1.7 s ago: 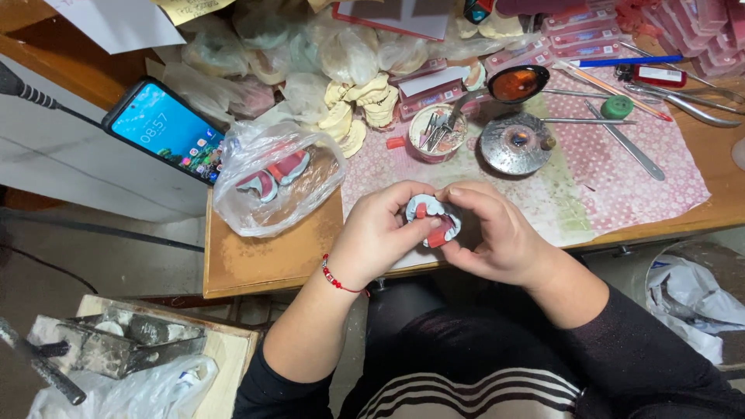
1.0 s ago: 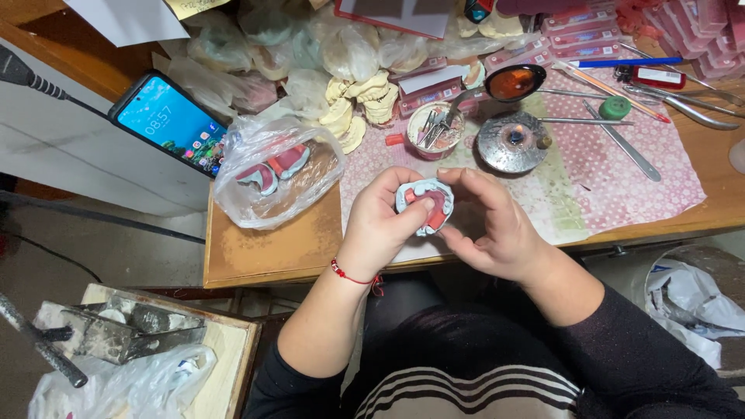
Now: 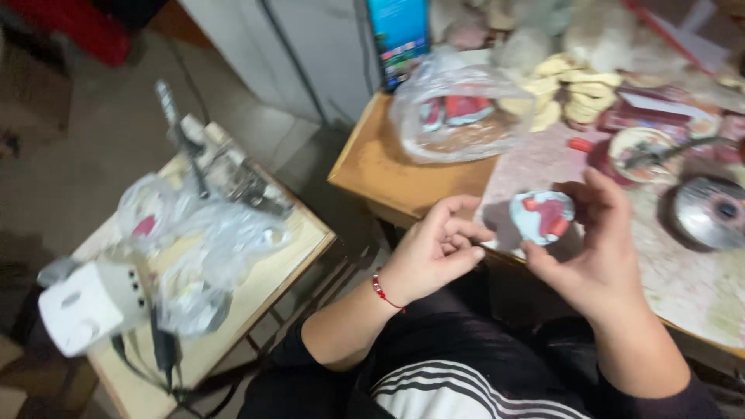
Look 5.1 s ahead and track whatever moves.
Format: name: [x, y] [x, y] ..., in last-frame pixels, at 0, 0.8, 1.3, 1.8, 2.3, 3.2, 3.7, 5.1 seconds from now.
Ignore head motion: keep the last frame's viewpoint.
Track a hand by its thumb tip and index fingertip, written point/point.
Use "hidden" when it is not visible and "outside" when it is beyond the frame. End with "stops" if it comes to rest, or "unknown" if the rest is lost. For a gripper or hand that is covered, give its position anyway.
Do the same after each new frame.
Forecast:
blue dental cast with pink and red wax: [541, 216] hidden hidden [580, 195] [591, 200] stops
clear plastic bag: [193, 303] [193, 303] [204, 280] [172, 311] [446, 183] [485, 154] [405, 174] [345, 290]
crumpled handwritten note: hidden [158, 319] [187, 295] [160, 326] [415, 211] [492, 162] [495, 170] [513, 160]
plain light blue dental cast: hidden hidden hidden hidden hidden hidden [507, 199] [514, 183]
left hand: [481, 255]/[478, 206] [226, 313]/[219, 303] [211, 303]/[166, 306] [178, 327]/[152, 322] [426, 215]/[402, 183] [435, 183]/[423, 172] [358, 207]/[370, 187] [338, 305]/[333, 305]

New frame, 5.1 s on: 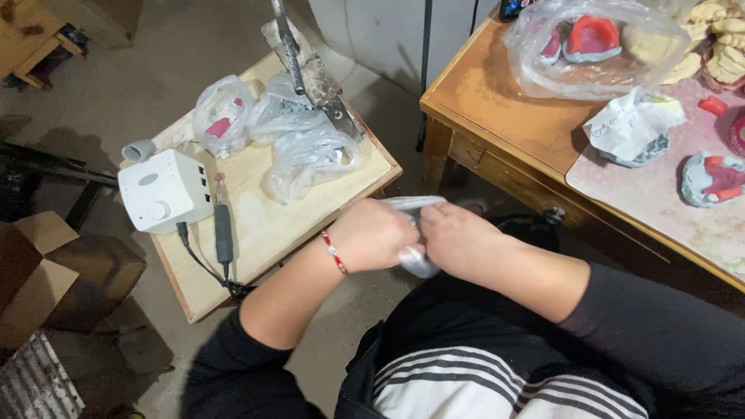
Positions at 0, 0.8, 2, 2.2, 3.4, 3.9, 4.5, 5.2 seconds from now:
clear plastic bag: [413, 233] [509, 259] [548, 103] [553, 105] [574, 102] [559, 110] stops
crumpled handwritten note: [633, 121] [633, 121] [633, 121] [633, 121] [633, 121] [658, 117] [655, 249] outside
left hand: [407, 244]/[401, 244] [478, 265]/[472, 257] [496, 128]/[536, 91] [500, 130]/[543, 89] [504, 148]/[564, 95] [529, 134]/[550, 95] [671, 253]/[676, 217] outside
right hand: [432, 242]/[436, 243] [473, 294]/[504, 249] [519, 129]/[534, 101] [540, 123]/[551, 99] [515, 125]/[511, 126] [619, 164]/[626, 137] [717, 280]/[743, 257] outside

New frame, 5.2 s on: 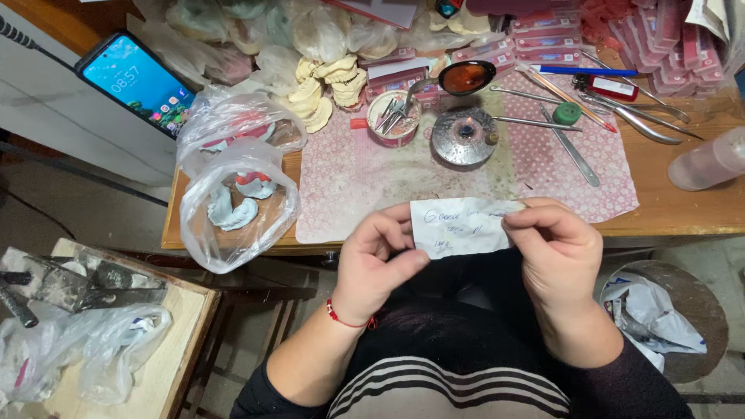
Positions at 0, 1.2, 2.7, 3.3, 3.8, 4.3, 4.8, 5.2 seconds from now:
crumpled handwritten note: [466, 227] [359, 182] [349, 179] stops
small blank white paper slip: [397, 68] [397, 68] [543, 213] [558, 190] [566, 189] [561, 173] stops
orange ballpoint pen: [567, 99] [567, 99] [609, 106] [601, 204] [634, 160] [647, 175] [655, 175] [657, 177]
left hand: [428, 251]/[401, 244] [328, 205]/[327, 178] [512, 224]/[511, 219] [562, 281]/[584, 222] [576, 241]/[601, 214] [571, 235]/[591, 203] stops
right hand: [504, 220]/[515, 218] [566, 164]/[583, 134] [632, 125]/[635, 120] [602, 160]/[595, 147] [574, 170]/[564, 166] [572, 183]/[568, 180] [578, 180]/[575, 177] [579, 180]/[576, 177]

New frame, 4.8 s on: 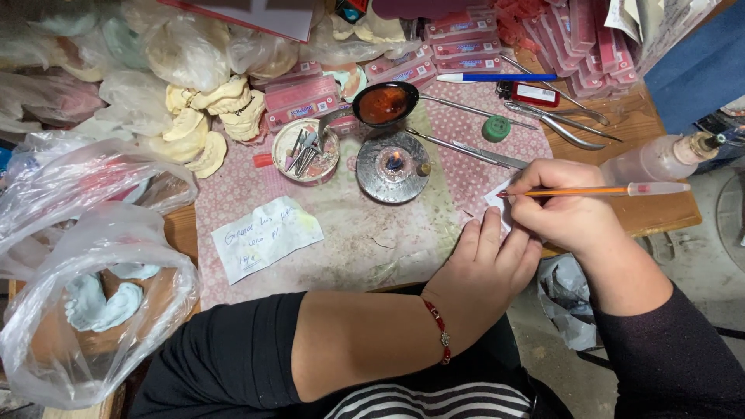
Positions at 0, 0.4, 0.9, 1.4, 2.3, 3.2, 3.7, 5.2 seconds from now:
orange ballpoint pen: [591, 191] [593, 193] [595, 193] [596, 190] [533, 168] [592, 201] [597, 199] [565, 181]
right hand: [519, 199]/[515, 196] [520, 200]/[516, 196] [521, 198]/[518, 195] [523, 196]/[520, 193] [529, 191]/[521, 173] [518, 203]/[518, 201] [522, 201]/[521, 200] [536, 183]/[540, 180]

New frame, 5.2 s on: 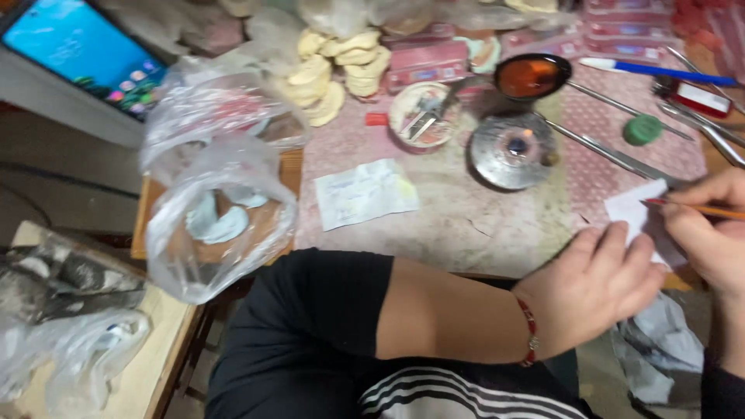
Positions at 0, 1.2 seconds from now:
orange ballpoint pen: [712, 209] outside

